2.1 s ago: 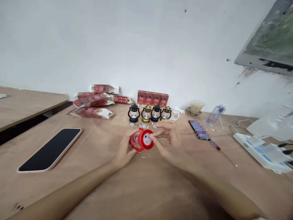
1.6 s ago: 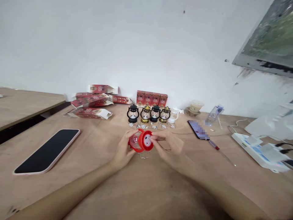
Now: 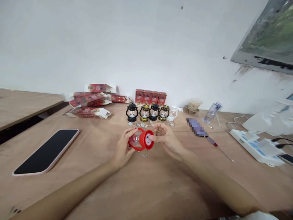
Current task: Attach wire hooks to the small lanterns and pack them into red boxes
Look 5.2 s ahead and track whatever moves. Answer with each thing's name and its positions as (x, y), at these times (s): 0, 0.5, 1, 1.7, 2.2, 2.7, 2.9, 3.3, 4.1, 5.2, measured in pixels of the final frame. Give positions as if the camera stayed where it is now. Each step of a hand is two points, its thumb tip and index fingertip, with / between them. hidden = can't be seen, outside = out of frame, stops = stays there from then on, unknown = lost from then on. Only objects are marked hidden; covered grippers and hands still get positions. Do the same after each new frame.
small red lantern: (141, 140) (159, 149) (173, 133) stops
red cardboard lantern box: (90, 112) (90, 112) (95, 112) (104, 113) (141, 157) (140, 154) (140, 155) (142, 153) (141, 151) (134, 157)
left hand: (140, 144)/(139, 130) (151, 146)/(163, 139) (107, 113)/(101, 102) (106, 118)/(108, 106) (134, 152)/(147, 141) (137, 156)/(145, 140) (136, 156)/(145, 143) (136, 157)/(143, 142) (135, 154)/(142, 148) (138, 168)/(147, 168)
right hand: (149, 139)/(155, 130) (158, 147)/(152, 148) (166, 137)/(174, 128) (166, 148)/(177, 137) (152, 155)/(147, 145) (158, 145)/(148, 144) (156, 148)/(150, 142) (155, 150)/(155, 140) (157, 150)/(158, 152) (157, 152)/(153, 156)

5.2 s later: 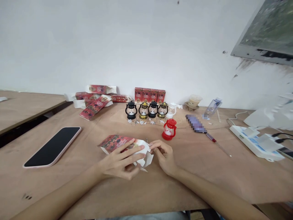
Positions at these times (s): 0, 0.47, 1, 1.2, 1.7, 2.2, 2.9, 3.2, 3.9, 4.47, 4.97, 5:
red cardboard lantern box: (126, 149) (124, 147) (125, 147) (124, 149) (124, 150) (123, 150) (124, 150) (129, 152) (133, 139) (129, 141) stops
left hand: (135, 162)/(143, 161) (134, 157)/(139, 157) (137, 163)/(142, 154) (137, 160)/(143, 145) (135, 158)/(139, 153) (139, 160)/(142, 154) (142, 165)/(142, 152) (142, 176)/(142, 168) (130, 151)/(119, 129) (131, 146)/(122, 128) (133, 149)/(115, 134) (133, 149)/(116, 135)
right hand: (153, 147)/(150, 151) (150, 160)/(146, 154) (147, 160)/(148, 160) (146, 159)/(146, 161) (150, 157)/(145, 147) (144, 160)/(148, 153) (143, 160)/(148, 151) (142, 174)/(139, 150) (141, 168)/(133, 163) (159, 146)/(160, 138) (164, 130)/(172, 122) (165, 130)/(172, 122)

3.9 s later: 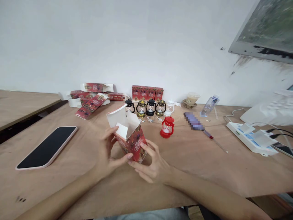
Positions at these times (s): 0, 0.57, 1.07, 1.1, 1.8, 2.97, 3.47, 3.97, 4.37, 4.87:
small red lantern: (167, 127) (167, 127) (168, 127) (167, 127) (145, 122) (152, 114) (156, 128) stops
red cardboard lantern box: (130, 137) (126, 140) (125, 142) (126, 142) (141, 152) (139, 140) (108, 118) (109, 116) stops
left hand: (127, 150)/(116, 128) (129, 145)/(119, 127) (130, 148)/(111, 133) (131, 148)/(112, 134) (139, 159)/(127, 138) (135, 152)/(122, 132) (115, 125)/(95, 112) (126, 140)/(122, 133) (141, 146)/(138, 148) (138, 147)/(137, 149)
right hand: (139, 167)/(130, 162) (157, 144)/(157, 137) (162, 128)/(170, 120) (162, 128)/(170, 120) (148, 131)/(155, 103) (149, 122)/(171, 95) (153, 131)/(158, 114) (151, 135)/(157, 124) (154, 132)/(158, 124) (154, 132)/(157, 124)

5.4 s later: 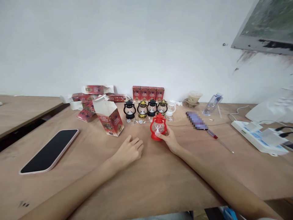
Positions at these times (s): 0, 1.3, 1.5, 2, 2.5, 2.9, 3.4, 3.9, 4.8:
small red lantern: (158, 128) (160, 132) (159, 132) (156, 131) (148, 139) (145, 145) (145, 145) (145, 146) (145, 143)
bent wire hook: hidden (151, 154) (151, 154) (141, 138) (126, 141) (127, 143) (128, 143) (127, 144) (129, 140)
left hand: (142, 147)/(138, 150) (145, 160)/(145, 159) (147, 160)/(146, 158) (136, 139)/(138, 143) (129, 127)/(127, 138) (134, 130)/(128, 139) (133, 129)/(128, 138) (134, 131)/(127, 141) (132, 130)/(126, 143)
right hand: (155, 134)/(158, 125) (157, 135)/(159, 130) (159, 135)/(158, 133) (156, 134)/(155, 132) (150, 144)/(152, 136) (150, 148)/(149, 141) (151, 147)/(149, 141) (152, 149)/(148, 142) (150, 146)/(148, 140)

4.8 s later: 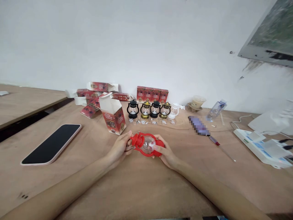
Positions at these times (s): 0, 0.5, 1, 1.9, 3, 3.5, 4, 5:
small red lantern: (147, 144) (146, 146) (146, 146) (148, 145) (149, 143) (147, 144) (150, 140) (160, 136)
bent wire hook: (131, 139) (130, 140) (130, 140) (132, 139) (132, 137) (130, 138) (134, 128) hidden
left hand: (135, 130)/(128, 142) (134, 131)/(128, 141) (135, 130)/(127, 142) (136, 132)/(129, 142) (143, 143)/(133, 137) (137, 148)/(132, 139) (138, 138)/(135, 125) unknown
right hand: (152, 147)/(151, 141) (151, 147)/(150, 144) (152, 147)/(152, 144) (155, 144)/(152, 144) (156, 142)/(155, 143) (153, 148)/(154, 145) (155, 143)/(156, 142) (155, 141)/(162, 127)

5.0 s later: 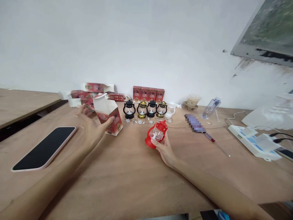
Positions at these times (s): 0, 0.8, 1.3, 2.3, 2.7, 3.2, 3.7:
small red lantern: (157, 134) (163, 117) (142, 117) (141, 123) (141, 134) (147, 145) (146, 148)
red cardboard lantern box: hidden (133, 132) (143, 142) (142, 142) (143, 141) (145, 152) (145, 154)
right hand: (152, 140)/(159, 126) (171, 110)/(157, 114) (136, 123)/(138, 112) (137, 134)/(140, 117) (140, 126)/(143, 129) (150, 136)/(145, 119) (150, 144)/(137, 137)

